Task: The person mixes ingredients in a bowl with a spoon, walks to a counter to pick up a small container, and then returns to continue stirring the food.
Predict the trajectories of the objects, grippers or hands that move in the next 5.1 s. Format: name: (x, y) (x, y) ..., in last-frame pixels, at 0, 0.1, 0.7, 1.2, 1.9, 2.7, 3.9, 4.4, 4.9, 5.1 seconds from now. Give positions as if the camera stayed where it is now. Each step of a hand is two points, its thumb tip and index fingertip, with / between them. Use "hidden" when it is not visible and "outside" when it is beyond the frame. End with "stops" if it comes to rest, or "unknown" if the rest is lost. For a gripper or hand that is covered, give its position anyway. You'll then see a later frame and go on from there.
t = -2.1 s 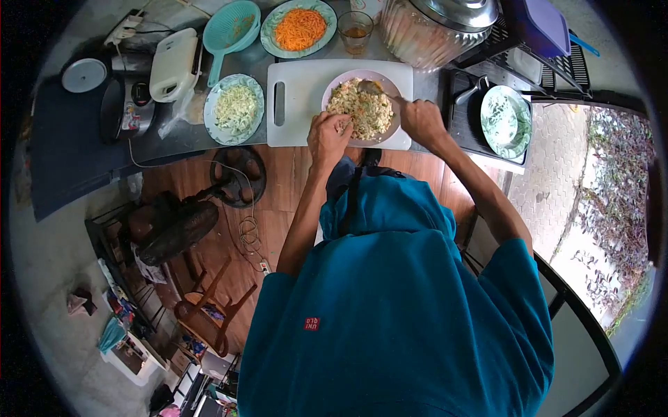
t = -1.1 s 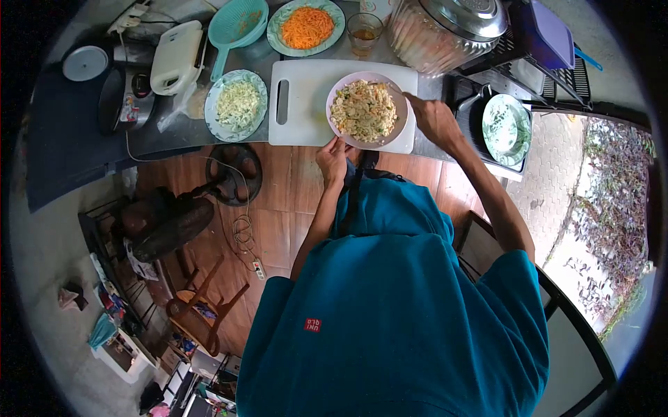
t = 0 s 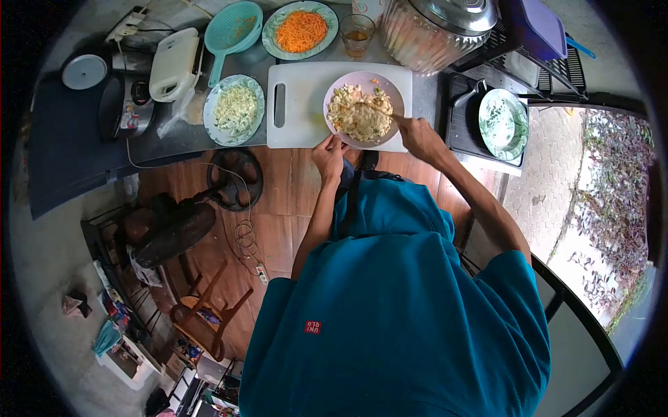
pink bowl of chopped food: (363, 109) (363, 109) (363, 109) (363, 110) (364, 109) (366, 109) (374, 104) stops
metal spoon: (378, 108) (377, 119) (391, 96) (379, 113) (373, 129) (379, 110) (380, 75) (391, 90) (397, 96) (391, 108)
left hand: (339, 136)/(338, 130) (338, 136)/(337, 131) (339, 136)/(337, 131) (337, 137)/(334, 131) (336, 138)/(331, 132) (337, 133)/(335, 126) (346, 135)/(349, 134) (345, 126)/(342, 121) (338, 116)/(334, 112) (339, 113)/(335, 109)
right hand: (403, 127)/(396, 122) (403, 134)/(398, 129) (409, 105)/(403, 102) (407, 128)/(398, 121) (402, 150)/(392, 139) (402, 129)/(388, 111) (400, 84)/(389, 75) (426, 111)/(413, 97) (422, 113)/(409, 100) (423, 130)/(410, 115)

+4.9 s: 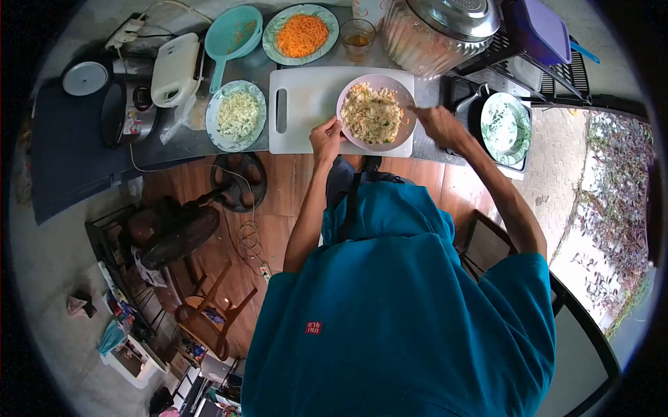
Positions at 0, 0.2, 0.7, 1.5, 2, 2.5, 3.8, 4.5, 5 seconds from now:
pink bowl of chopped food: (376, 113) (377, 112) (377, 112) (378, 111) (383, 110) (393, 111) (399, 131) stops
metal spoon: (397, 105) (391, 117) (395, 127) (397, 107) (402, 116) (410, 128) (434, 263) hidden hidden
left hand: (339, 122)/(336, 118) (340, 119)/(337, 114) (357, 145)/(360, 141) (357, 137)/(359, 130) (352, 124)/(356, 120) (359, 113)/(364, 112) (425, 292)/(421, 288) (440, 364)/(440, 361) (412, 351)/(413, 346)
right hand: (423, 119)/(410, 106) (424, 136)/(411, 121) (414, 143)/(405, 128) (419, 117)/(405, 105) (419, 131)/(411, 122) (414, 144)/(413, 137) (397, 336)/(401, 330) (441, 381)/(443, 380) (467, 369)/(464, 368)

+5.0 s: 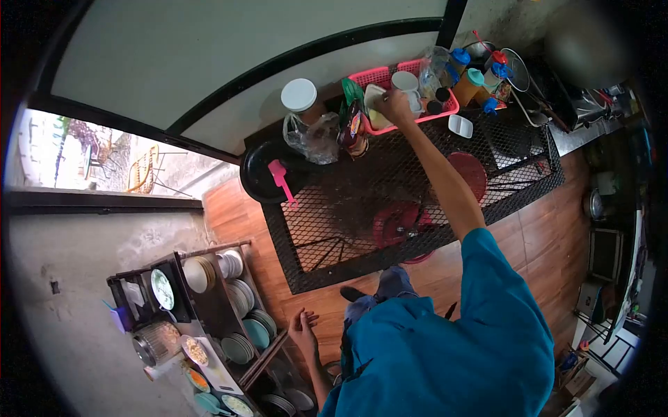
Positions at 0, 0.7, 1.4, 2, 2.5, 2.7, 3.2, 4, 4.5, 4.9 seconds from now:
cream square container lid: (374, 96) (397, 176) stops
white square container lid: (411, 101) (406, 100) (394, 174) (396, 178) (396, 178) (396, 178) (396, 178) (404, 100) stops
left hand: (303, 314)/(304, 308) (317, 316)/(318, 310) (326, 303)/(327, 299) (328, 299)/(329, 295) (325, 308)/(327, 303) stops
right hand: (377, 100)/(385, 102) (406, 103)/(409, 101) (397, 172)/(401, 167) (411, 102)/(413, 102) (387, 98)/(391, 98) (381, 105)/(384, 102) (393, 156)/(396, 147) (403, 100)/(410, 93) (391, 116)/(395, 106) (393, 111)/(397, 108)

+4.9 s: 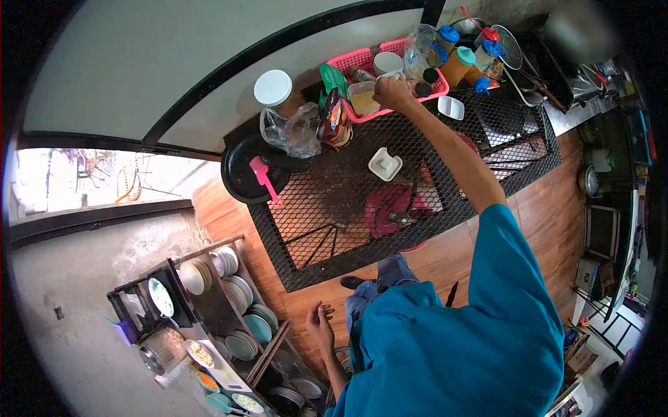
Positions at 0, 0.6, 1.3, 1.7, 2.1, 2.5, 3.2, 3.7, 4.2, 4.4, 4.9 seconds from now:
small yellow plastic spoon: hidden (362, 77) (169, 336) (188, 365) (182, 359) (187, 360) (187, 363) (187, 367) (181, 358) (179, 358) (172, 362)
left hand: (321, 307)/(321, 302) (314, 309)/(316, 303) (272, 362)/(273, 357) (265, 385)/(265, 381) (257, 381)/(258, 377) stops
right hand: (377, 96)/(381, 93) (377, 69)/(382, 68) (161, 334)/(165, 329) (183, 361)/(184, 356) (178, 358)/(177, 353) (182, 358)/(181, 355) (182, 361)/(181, 357) (184, 366)/(183, 362) (177, 356)/(177, 353) (176, 356)/(176, 354) (173, 360)/(172, 358)

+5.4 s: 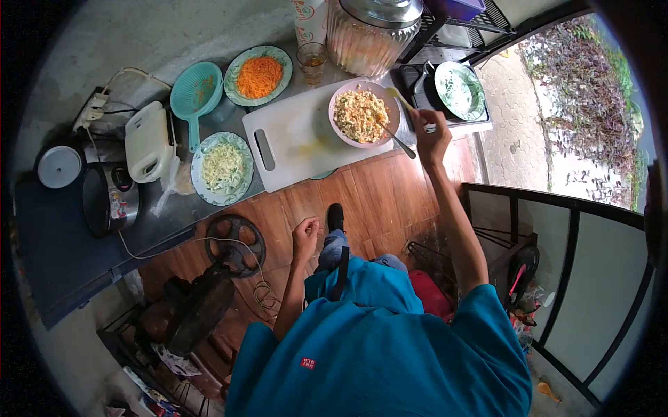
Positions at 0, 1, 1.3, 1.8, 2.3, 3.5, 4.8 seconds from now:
metal spoon: (397, 140) (397, 140) (397, 140) hidden hidden hidden (387, 123)
small yellow plastic spoon: (399, 97) (460, 261) (465, 348) (520, 329) hidden hidden hidden
cream square container lid: hidden (492, 328) (492, 328) (492, 328) (493, 327) (518, 317) hidden
left hand: (317, 221)/(320, 219) (352, 235)/(352, 235) (348, 245)/(346, 247) (420, 309)/(417, 306) (452, 308)/(447, 305) (431, 309)/(429, 308) (329, 179)/(329, 174)
right hand: (410, 115)/(415, 116) (465, 275)/(460, 275) (462, 356)/(460, 354) (522, 332)/(518, 332) (492, 328)/(495, 326) (518, 324)/(520, 324) (400, 134)/(402, 136)

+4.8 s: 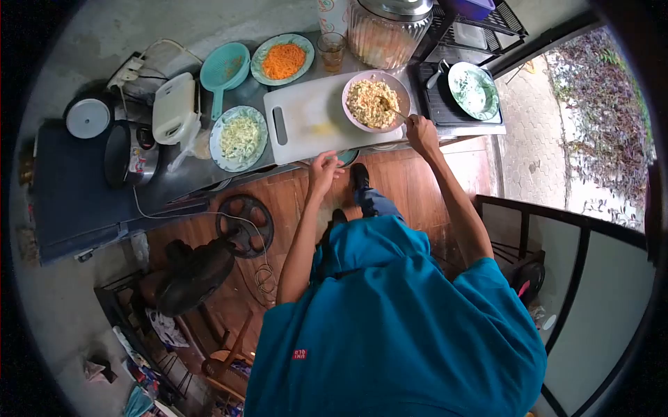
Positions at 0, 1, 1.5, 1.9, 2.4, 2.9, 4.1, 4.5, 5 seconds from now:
metal spoon: (396, 111) (398, 113) (388, 123) (382, 121) (390, 126) (379, 84) (402, 92) (392, 105) (389, 109)
left hand: (335, 157)/(335, 153) (349, 117)/(344, 116) stops
right hand: (407, 120)/(410, 124) (422, 120)/(419, 122) (411, 125)/(409, 127) (408, 120)/(406, 125) (418, 127)/(418, 131) (407, 85)/(404, 84) (424, 94)/(423, 97) (417, 103)/(416, 106) (415, 111)/(416, 115)

